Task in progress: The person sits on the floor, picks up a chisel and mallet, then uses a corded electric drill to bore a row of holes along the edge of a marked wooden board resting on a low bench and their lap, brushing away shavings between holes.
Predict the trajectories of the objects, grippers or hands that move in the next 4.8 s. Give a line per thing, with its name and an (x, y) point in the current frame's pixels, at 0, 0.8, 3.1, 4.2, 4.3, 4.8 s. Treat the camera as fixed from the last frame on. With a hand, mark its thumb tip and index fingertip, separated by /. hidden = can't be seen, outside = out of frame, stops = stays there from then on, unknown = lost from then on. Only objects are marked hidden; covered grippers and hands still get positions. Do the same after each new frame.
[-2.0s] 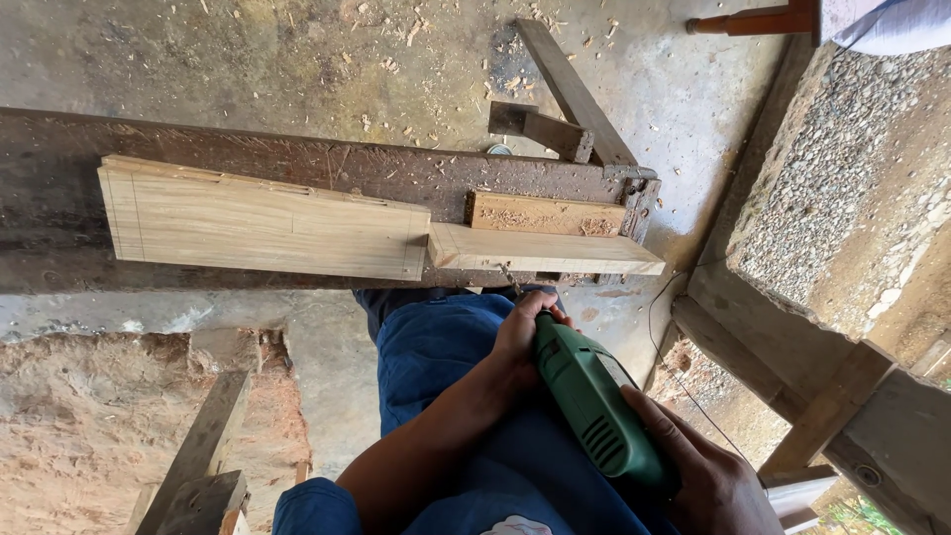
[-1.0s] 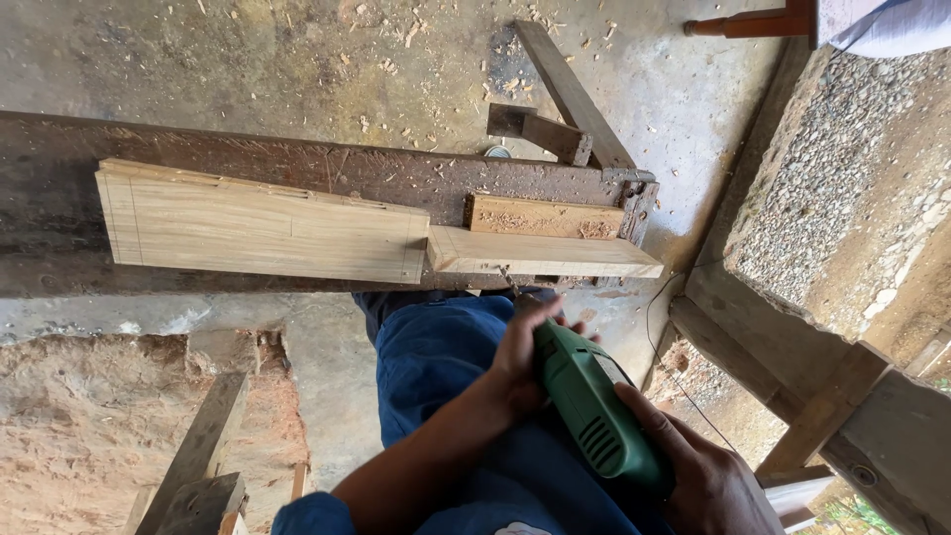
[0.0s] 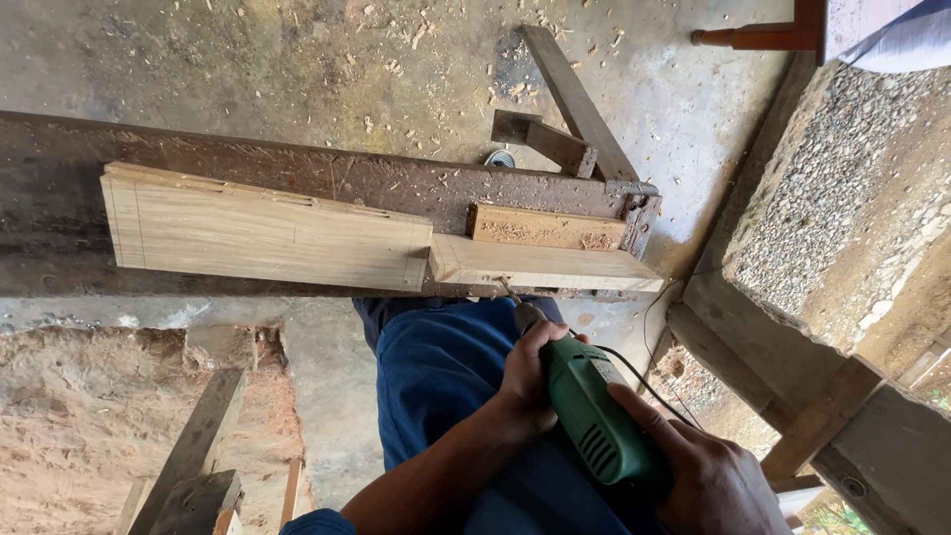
green corded electric drill: (590, 406) (580, 394) (597, 449) (594, 440) stops
left hand: (557, 327)/(570, 331) (549, 320)/(576, 329) (564, 339)/(569, 355) stops
right hand: (633, 463)/(615, 374) (623, 450)/(595, 363) (642, 525)/(640, 442) (645, 515)/(633, 427) stops

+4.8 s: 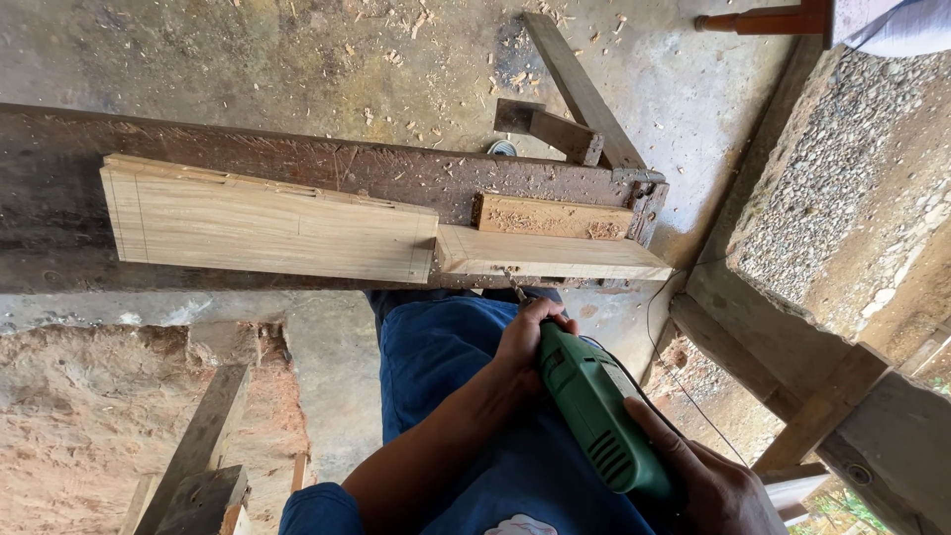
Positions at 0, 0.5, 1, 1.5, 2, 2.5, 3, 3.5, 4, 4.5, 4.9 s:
green corded electric drill: (593, 407) (593, 407) (593, 404) (592, 402) (593, 398) (594, 399) (593, 402) (588, 396) (581, 393) stops
right hand: (650, 479)/(634, 391) (645, 479)/(634, 391) (640, 474)/(636, 389) (641, 472)/(636, 385) (641, 468)/(633, 381) (636, 460)/(625, 375) (640, 459)/(623, 380) (646, 452)/(613, 364) (643, 452)/(598, 369) (633, 445)/(588, 360) (639, 448)/(601, 366)

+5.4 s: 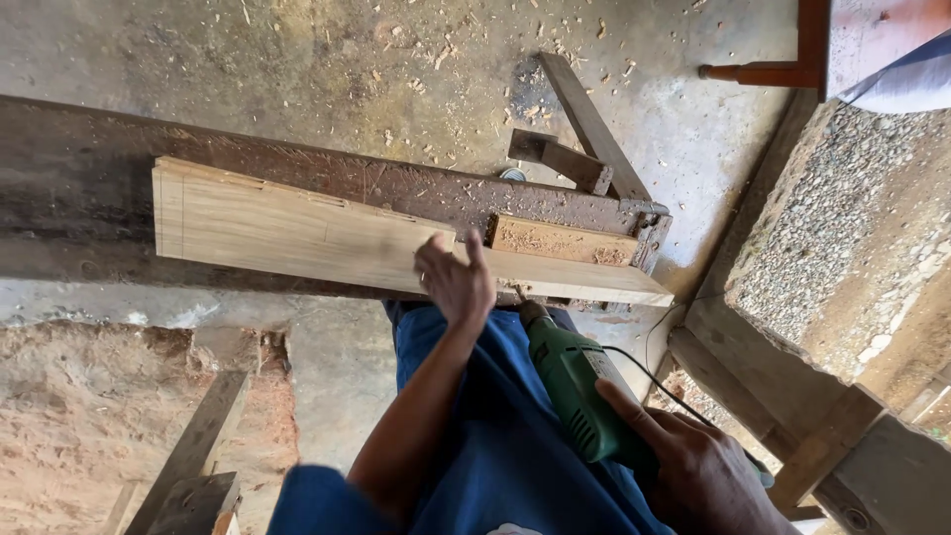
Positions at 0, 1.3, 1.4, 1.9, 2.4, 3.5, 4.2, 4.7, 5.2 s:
green corded electric drill: (581, 389) (650, 382) (627, 379) (590, 405) (586, 401) (584, 392) (587, 388) (588, 378) (583, 376)
left hand: (473, 238)/(437, 240) (562, 294)/(588, 326) (555, 277)/(592, 313) (568, 302)/(569, 319) (562, 300)/(567, 317) (567, 299)/(572, 315) (564, 311)/(578, 318) (561, 304)/(580, 312) (550, 305)/(562, 306)
right hand: (633, 451)/(598, 370) (697, 466)/(722, 395) (676, 470)/(692, 399) (636, 475)/(632, 394) (630, 477)/(630, 390) (639, 470)/(628, 384) (638, 449)/(616, 366) (633, 435)/(613, 351) (624, 426)/(601, 351)

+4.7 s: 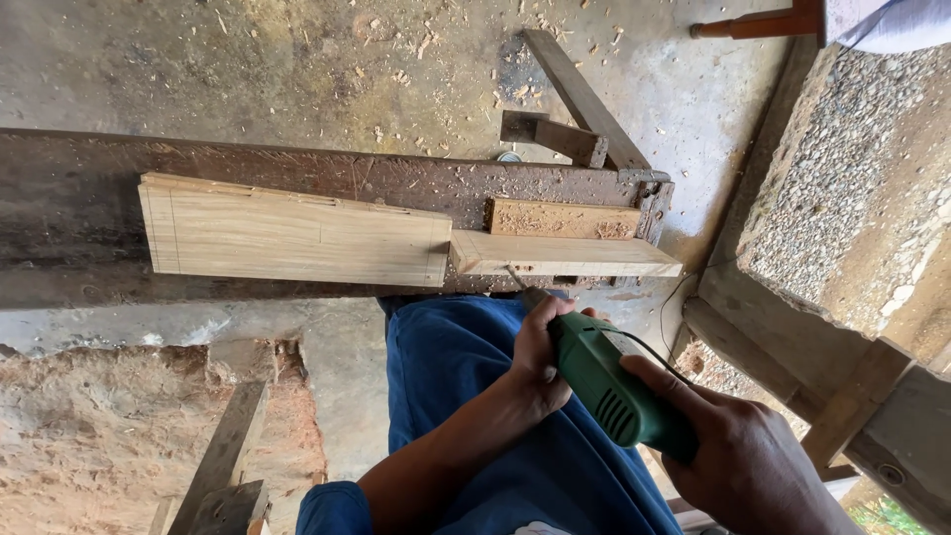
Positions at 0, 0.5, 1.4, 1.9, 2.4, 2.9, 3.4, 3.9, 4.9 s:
green corded electric drill: (600, 379) (595, 377) (580, 361) (565, 365) (667, 394) (750, 418) (670, 426) (681, 417) (675, 410)
left hand: (568, 303)/(588, 311) (557, 305)/(570, 306) (477, 219)/(446, 214) (454, 217)/(442, 199) (491, 229)/(467, 207) (552, 308)/(568, 255) (616, 315)/(644, 343) (634, 310)/(635, 331) (636, 306)/(638, 325)
right hand: (650, 436)/(625, 351) (640, 427)/(612, 351) (619, 416)/(608, 340) (617, 430)/(574, 354) unknown

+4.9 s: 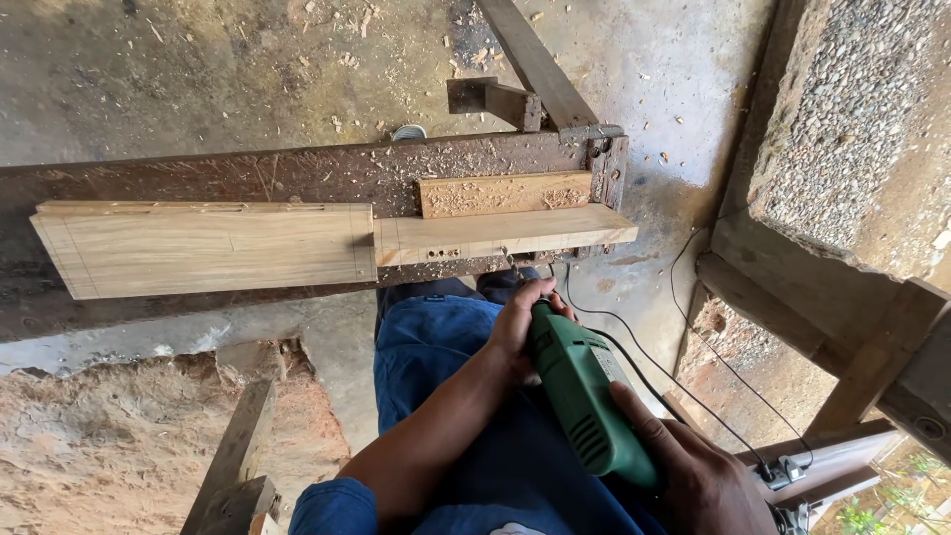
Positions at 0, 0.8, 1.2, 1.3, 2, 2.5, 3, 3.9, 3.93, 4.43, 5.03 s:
green corded electric drill: (580, 392) (581, 399) (582, 396) (581, 395) (575, 391) (570, 388) (566, 387) (557, 381) (555, 380) (555, 372) (683, 369)
left hand: (549, 281)/(554, 302) (562, 322)/(577, 332) (560, 321)/(574, 331) (559, 318)/(573, 330) (548, 318)/(566, 329) (544, 320)/(563, 328) (540, 319)/(562, 328) (459, 225)/(428, 224) (461, 224)/(430, 221) (458, 227)/(441, 228) (541, 279)/(555, 235)
right hand: (626, 473)/(617, 375) (629, 463)/(597, 367) (632, 457)/(600, 366) (631, 457)/(600, 367) (621, 459)/(584, 359) (611, 450)/(577, 356) (600, 447)/(567, 351) (602, 433)/(561, 356) (603, 430)/(561, 355) (609, 440)/(565, 357) (730, 484)/(736, 406)

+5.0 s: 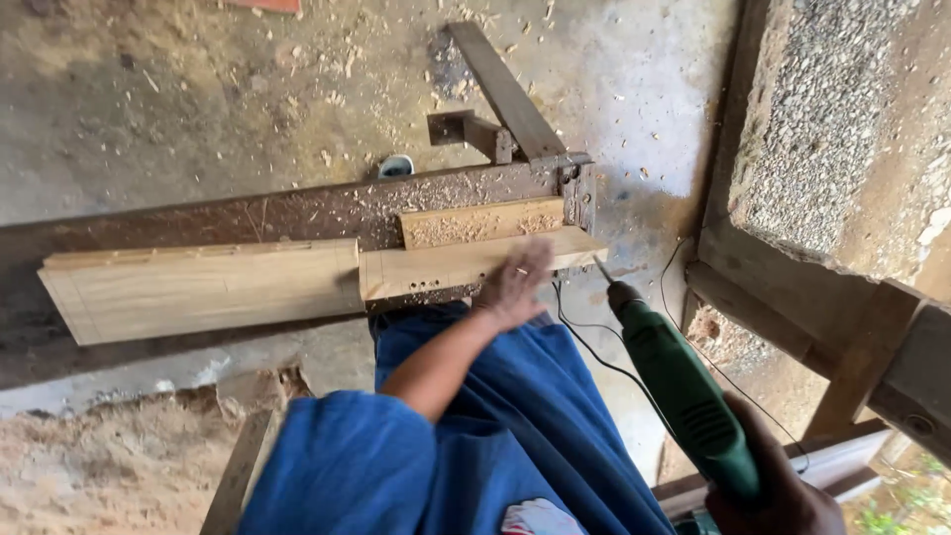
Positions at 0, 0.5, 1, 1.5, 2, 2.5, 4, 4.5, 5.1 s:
green corded electric drill: (682, 391) (607, 397) (588, 403) (586, 395) (587, 395) (589, 401) (583, 398) (579, 395) (572, 386)
left hand: (543, 302)/(556, 260) (555, 288)/(580, 319) (562, 303)/(561, 321) (561, 303)/(562, 321) (562, 302)/(560, 320) (585, 339)/(594, 351) (566, 336)/(582, 349) (561, 335)/(577, 350) (489, 258)/(457, 262)
right hand: (731, 504)/(735, 427) (663, 481)/(661, 399) (638, 489)/(615, 406) (639, 475)/(614, 384) (634, 470)/(618, 380) (635, 470)/(616, 385) (623, 465)/(593, 376) (624, 458)/(586, 373) (635, 448)/(578, 379)

